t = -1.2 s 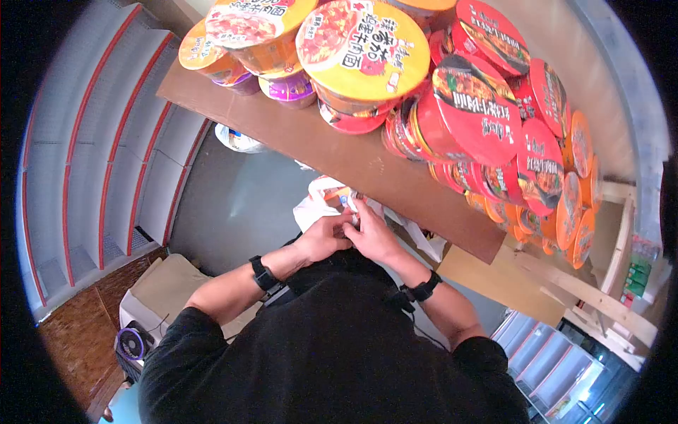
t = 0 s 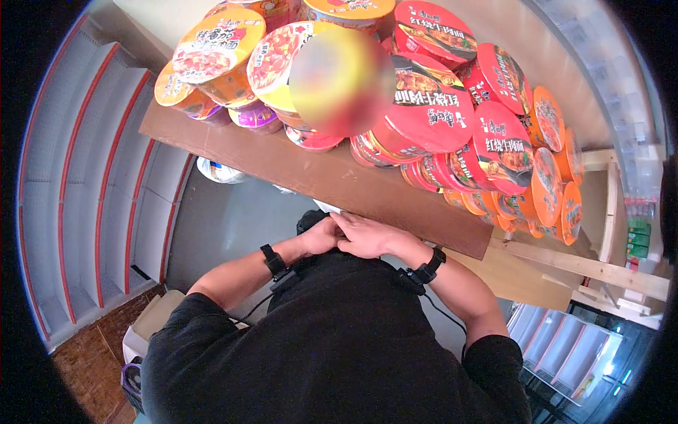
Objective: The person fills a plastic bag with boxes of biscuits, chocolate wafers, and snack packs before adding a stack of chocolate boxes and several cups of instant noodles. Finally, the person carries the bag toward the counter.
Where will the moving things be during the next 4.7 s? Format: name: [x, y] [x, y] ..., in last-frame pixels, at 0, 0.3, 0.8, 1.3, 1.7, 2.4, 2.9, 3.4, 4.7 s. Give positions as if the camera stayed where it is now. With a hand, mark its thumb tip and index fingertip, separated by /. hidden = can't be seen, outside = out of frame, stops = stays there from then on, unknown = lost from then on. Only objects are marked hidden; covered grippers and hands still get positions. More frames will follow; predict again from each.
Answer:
white plastic bag with orange print: hidden hidden hidden hidden outside outside outside outside [520, 413]
left hand: [349, 245]/[361, 224] [351, 246]/[367, 226] [358, 243]/[363, 224] [346, 254]/[344, 246] [289, 248]/[288, 242] [365, 285]/[367, 278] [399, 341]/[396, 335] [427, 350]/[425, 346] [522, 399]/[534, 394]
right hand: [341, 242]/[337, 211] [368, 253]/[351, 225] [404, 281]/[393, 267] [417, 292]/[416, 286] [378, 349]/[379, 350] [351, 389]/[349, 386] [417, 417]/[418, 415] outside outside/[518, 418]

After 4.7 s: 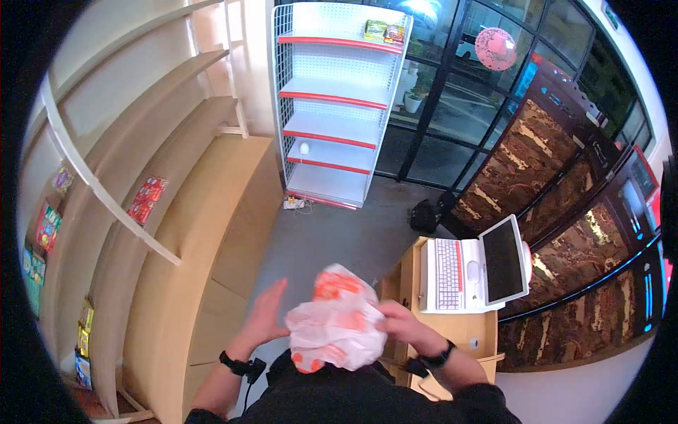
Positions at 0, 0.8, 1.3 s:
white plastic bag with orange print: [336, 321] [136, 247] [120, 263]
left hand: [296, 323]/[286, 285] [123, 269]/[128, 265] [110, 284]/[113, 273]
right hand: [374, 329]/[357, 318] [186, 178]/[187, 178] [181, 284]/[182, 270]

